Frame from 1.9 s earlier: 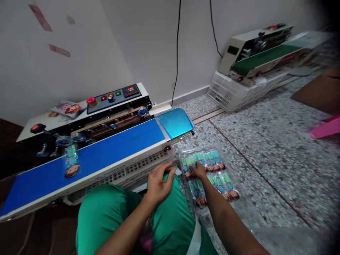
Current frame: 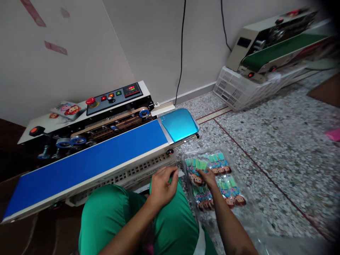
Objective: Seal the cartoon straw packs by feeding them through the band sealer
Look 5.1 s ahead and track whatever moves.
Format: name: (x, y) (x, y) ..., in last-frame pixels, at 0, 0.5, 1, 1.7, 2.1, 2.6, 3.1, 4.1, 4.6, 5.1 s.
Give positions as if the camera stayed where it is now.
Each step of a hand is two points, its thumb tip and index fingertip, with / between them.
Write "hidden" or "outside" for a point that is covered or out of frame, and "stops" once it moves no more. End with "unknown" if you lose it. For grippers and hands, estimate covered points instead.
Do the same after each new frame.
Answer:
bunch of cartoon straw packs: (197, 171) (199, 124) (168, 127) (111, 139) (119, 135) (122, 134) (111, 133) (107, 139) (108, 137) (110, 137)
cartoon straw pack: hidden hidden hidden hidden hidden hidden (139, 119) (81, 151) (50, 168) (50, 168)
cartoon straw pack: hidden hidden hidden hidden hidden hidden hidden (123, 123) (159, 123) hidden
left hand: (177, 174)/(180, 171) (197, 131)/(196, 124) (168, 137)/(165, 118) (117, 150)/(121, 139) (121, 143)/(125, 137) (123, 141)/(125, 134) (116, 139)/(117, 133) (113, 142)/(115, 136) (112, 141)/(114, 136) (116, 141)/(117, 136)
right hand: (198, 169)/(199, 168) (188, 133)/(189, 128) (164, 134)/(168, 123) (115, 138)/(114, 131) (124, 128)/(126, 124) (132, 125)/(134, 126) (153, 112)/(153, 112) (131, 115)/(131, 116) (161, 115)/(163, 117) (122, 126)/(123, 125)

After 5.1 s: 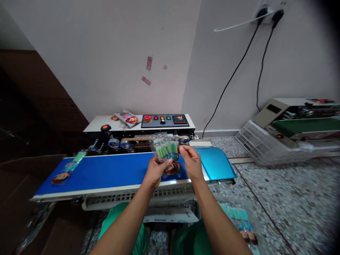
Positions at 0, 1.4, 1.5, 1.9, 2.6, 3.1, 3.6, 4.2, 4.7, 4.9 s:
cartoon straw pack: hidden (193, 152) (199, 154) (192, 154) (139, 161) (139, 161) (139, 161) hidden hidden hidden
cartoon straw pack: hidden hidden hidden hidden (201, 155) (180, 158) (180, 158) (180, 158) hidden hidden
cartoon straw pack: hidden hidden hidden hidden hidden hidden (200, 153) (180, 157) stops
cartoon straw pack: hidden hidden hidden hidden hidden hidden (166, 152) (168, 153) (202, 153) (198, 153)
left hand: (174, 160)/(171, 154) (173, 159)/(170, 154) (172, 158)/(170, 155) (173, 159)/(171, 155) (175, 160)/(174, 153) (177, 161)/(176, 158) (175, 159)/(174, 156) (177, 160)/(176, 157) (181, 164)/(180, 158) (184, 166)/(182, 160)
right hand: (184, 149)/(180, 148) (201, 145)/(196, 145) (205, 145)/(201, 147) (198, 147)/(197, 148) (207, 148)/(206, 149) (184, 147)/(182, 144) (206, 147)/(204, 146) (187, 146)/(185, 143) (210, 147)/(207, 146) (204, 149)/(204, 150)

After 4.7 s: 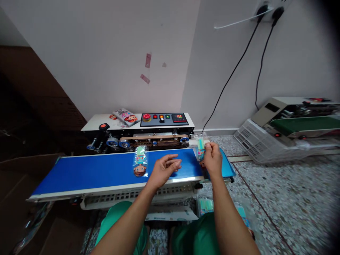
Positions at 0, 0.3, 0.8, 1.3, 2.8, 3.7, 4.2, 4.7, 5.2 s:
bunch of cartoon straw packs: hidden hidden hidden (229, 219) (222, 213) (233, 225) outside outside outside
cartoon straw pack: (201, 151) (197, 152) (183, 173) (183, 173) hidden hidden hidden hidden hidden
left hand: (180, 162)/(179, 156) (183, 164)/(181, 158) (193, 174)/(191, 165) (228, 227)/(229, 216) (227, 219)/(230, 216) (227, 222)/(223, 206) outside unknown
right hand: (209, 145)/(206, 145) (203, 147)/(203, 148) (235, 163)/(231, 158) (239, 225)/(240, 224) (206, 212)/(209, 213) (237, 228)/(235, 222) outside outside outside

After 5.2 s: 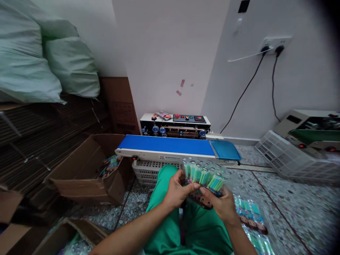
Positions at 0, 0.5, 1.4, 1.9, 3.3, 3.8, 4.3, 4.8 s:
bunch of cartoon straw packs: (203, 181) (200, 168) (190, 141) (188, 130) (186, 135) stops
cartoon straw pack: hidden hidden hidden (216, 130) (171, 134) (171, 134) hidden hidden
cartoon straw pack: hidden hidden hidden hidden (205, 131) (209, 141) (187, 137) (163, 133)
left hand: (199, 185)/(193, 175) (205, 182)/(197, 166) (195, 144)/(191, 140) (194, 133)/(190, 132) (191, 137)/(187, 134) stops
right hand: (201, 189)/(203, 182) (202, 173)/(198, 167) (204, 142)/(201, 140) (219, 130)/(217, 131) (214, 128)/(210, 130) (212, 135)/(212, 139) (198, 129)/(196, 129) (199, 129)/(198, 131)

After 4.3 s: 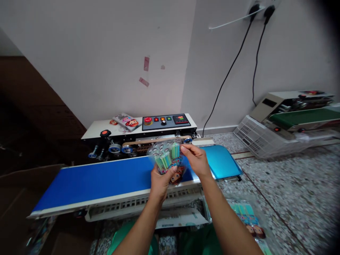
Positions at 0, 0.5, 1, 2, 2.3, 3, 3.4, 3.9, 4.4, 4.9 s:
cartoon straw pack: (167, 161) (122, 169) (122, 169) hidden hidden hidden hidden hidden hidden hidden
cartoon straw pack: hidden hidden (205, 156) (135, 168) (135, 168) hidden hidden hidden hidden hidden
cartoon straw pack: hidden hidden hidden hidden (200, 151) (179, 160) (179, 160) (179, 160) (179, 160) hidden
cartoon straw pack: hidden hidden hidden hidden hidden hidden (203, 149) (188, 157) (146, 164) (146, 164)
cartoon straw pack: hidden hidden hidden hidden hidden hidden hidden hidden (202, 149) (192, 152)
right hand: (183, 149)/(180, 147) (185, 149)/(182, 150) (209, 146)/(207, 148) (184, 149)/(180, 150) (205, 142)/(201, 143) (183, 149)/(178, 146) (207, 143)/(204, 145) (190, 144)/(190, 143) (208, 143)/(204, 143) (199, 147)/(198, 147)

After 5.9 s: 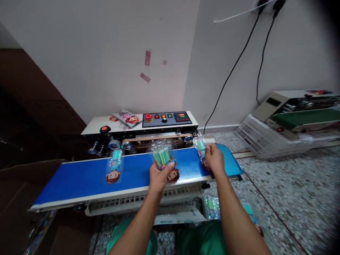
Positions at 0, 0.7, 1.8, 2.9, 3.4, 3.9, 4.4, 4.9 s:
cartoon straw pack: hidden (200, 147) (144, 162) hidden hidden hidden hidden hidden
cartoon straw pack: hidden hidden (193, 150) (153, 158) (153, 158) (153, 158) hidden hidden
cartoon straw pack: hidden hidden hidden (189, 151) (196, 152) (161, 154) stops
cartoon straw pack: hidden hidden hidden (167, 163) (169, 164) (174, 160) (197, 153) (172, 163)
left hand: (174, 163)/(168, 158) (173, 162)/(168, 158) (172, 162)/(168, 155) (176, 162)/(173, 158) (171, 159)/(174, 158) (173, 160)/(172, 151) (175, 161)/(175, 152) (198, 182)/(195, 168)
right hand: (208, 147)/(206, 147) (204, 144)/(200, 143) (202, 145)/(199, 145) (199, 146)/(193, 146) (202, 145)/(201, 147) (182, 156)/(177, 156) (203, 147)/(201, 149) (252, 172)/(246, 170)

